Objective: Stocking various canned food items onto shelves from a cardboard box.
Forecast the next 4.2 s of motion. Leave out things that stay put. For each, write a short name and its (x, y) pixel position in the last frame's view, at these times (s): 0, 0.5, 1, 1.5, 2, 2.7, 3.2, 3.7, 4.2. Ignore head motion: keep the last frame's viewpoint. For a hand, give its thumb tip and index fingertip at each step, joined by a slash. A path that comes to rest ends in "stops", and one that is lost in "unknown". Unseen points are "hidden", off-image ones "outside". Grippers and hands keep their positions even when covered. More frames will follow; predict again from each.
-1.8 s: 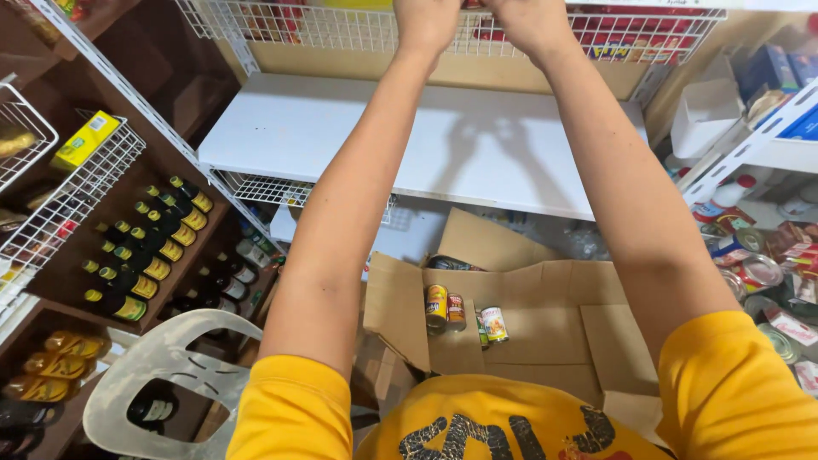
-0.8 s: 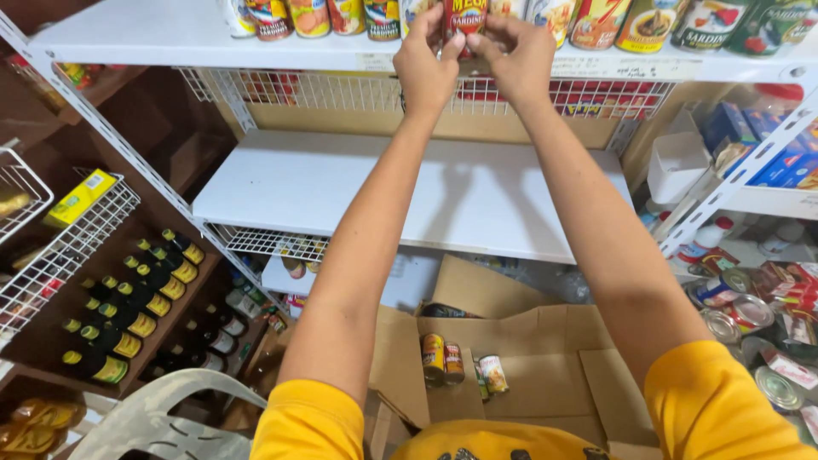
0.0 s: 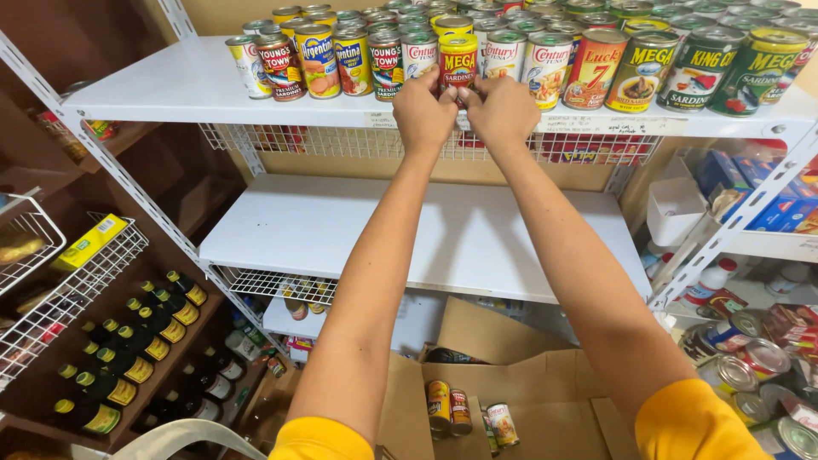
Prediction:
left hand: (453, 90)/(438, 68) (447, 86)/(437, 80) (453, 83)/(440, 80) (452, 96)/(440, 86) (470, 294)/(467, 278) (513, 450)/(504, 431) (512, 441)/(500, 425) (506, 425)/(499, 426) (508, 421)/(507, 423)
right hand: (460, 92)/(476, 84) (460, 91)/(473, 85) (462, 97)/(464, 72) (465, 111)/(471, 82) (518, 305)/(508, 289) (523, 417)/(518, 402) (513, 418)/(514, 394) (509, 420)/(513, 418) (525, 410)/(521, 417)

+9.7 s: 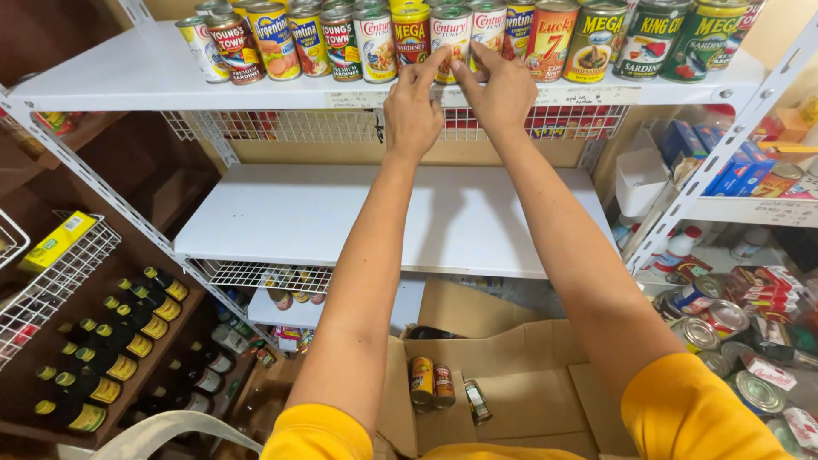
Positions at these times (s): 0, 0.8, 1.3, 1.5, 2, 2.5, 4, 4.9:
white Century Tuna can: (450, 43) (451, 43) (449, 63) stops
green Young's Town sardines can: (477, 401) (477, 401) (477, 401) (477, 401) (477, 401) (477, 401) (503, 397) (497, 367)
yellow Argentina can: (422, 379) (422, 379) (422, 379) (422, 379) (422, 379) (422, 379) (422, 379) (475, 372)
left hand: (430, 101)/(442, 47) (434, 104)/(443, 53) (444, 158)/(436, 109) (460, 241)/(447, 206) (461, 382)/(459, 366) (491, 444)/(487, 431) (463, 367)/(454, 359) (477, 377)/(476, 362)
right hand: (454, 66)/(477, 42) (458, 66)/(476, 46) (481, 140)/(498, 112) (487, 229)/(494, 208) (501, 350)/(500, 338) (481, 412)/(474, 374) (503, 415)/(495, 385) (507, 379)/(519, 358)

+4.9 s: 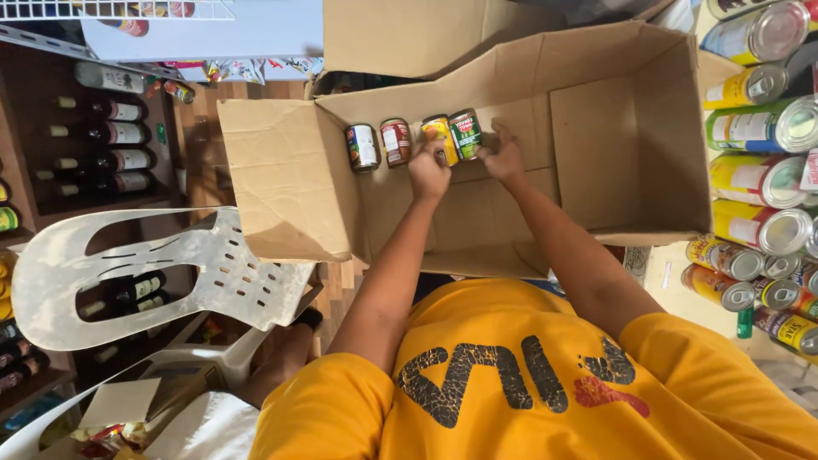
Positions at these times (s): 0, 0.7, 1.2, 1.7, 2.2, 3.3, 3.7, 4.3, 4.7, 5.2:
green Young's Town sardines can: (467, 134) (471, 133) (469, 139) (477, 136) (458, 137) outside hidden hidden hidden hidden
yellow Argentina can: (438, 139) (438, 160) stops
left hand: (440, 152)/(440, 134) (464, 172)/(463, 141) (462, 164)/(451, 140) (474, 172)/(471, 141) (459, 146)/(448, 134) outside unknown
right hand: (476, 149)/(496, 120) (488, 146)/(485, 125) (487, 150)/(491, 138) (479, 146)/(482, 132) (469, 143)/(469, 124) outside unknown

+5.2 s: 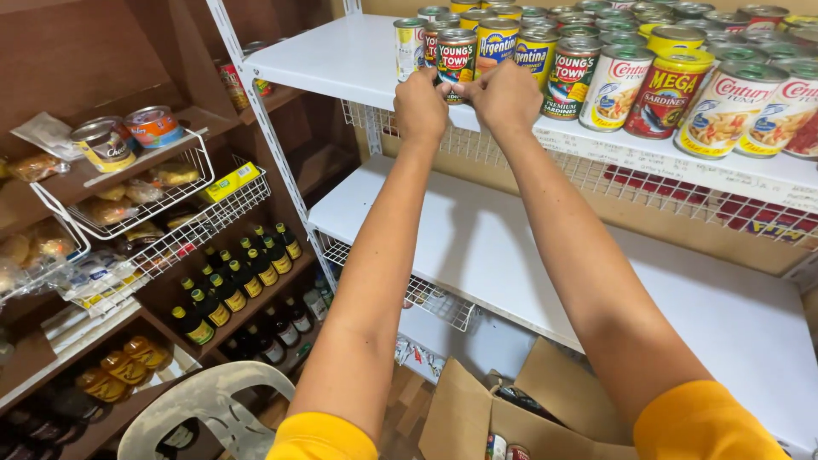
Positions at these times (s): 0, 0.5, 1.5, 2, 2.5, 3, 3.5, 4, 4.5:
yellow Argentina can: outside outside outside outside outside outside (586, 459) outside outside
left hand: (447, 86)/(435, 71) (452, 83)/(439, 89) (462, 89)/(443, 75) (502, 202)/(497, 175) (580, 360)/(582, 336) (590, 459)/(584, 453) outside outside outside
right hand: (456, 90)/(481, 92) (463, 85)/(486, 93) (471, 94)/(471, 70) (547, 214)/(558, 176) (645, 367)/(655, 339) outside/(629, 438) outside/(612, 454) outside outside

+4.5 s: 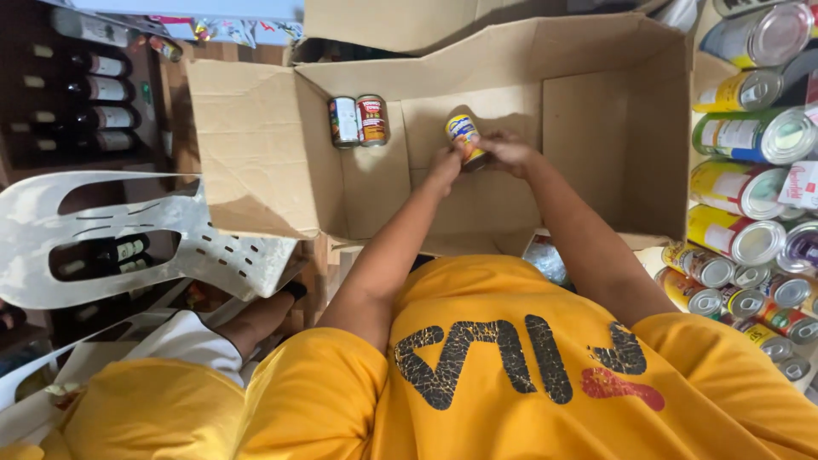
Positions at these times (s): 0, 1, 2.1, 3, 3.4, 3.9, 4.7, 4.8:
yellow Argentina can: (465, 139) (410, 75) outside hidden hidden hidden hidden hidden
left hand: (464, 139)/(468, 153) (415, 111)/(401, 88) outside unknown
right hand: (474, 136)/(476, 138) (419, 111)/(411, 89) outside unknown

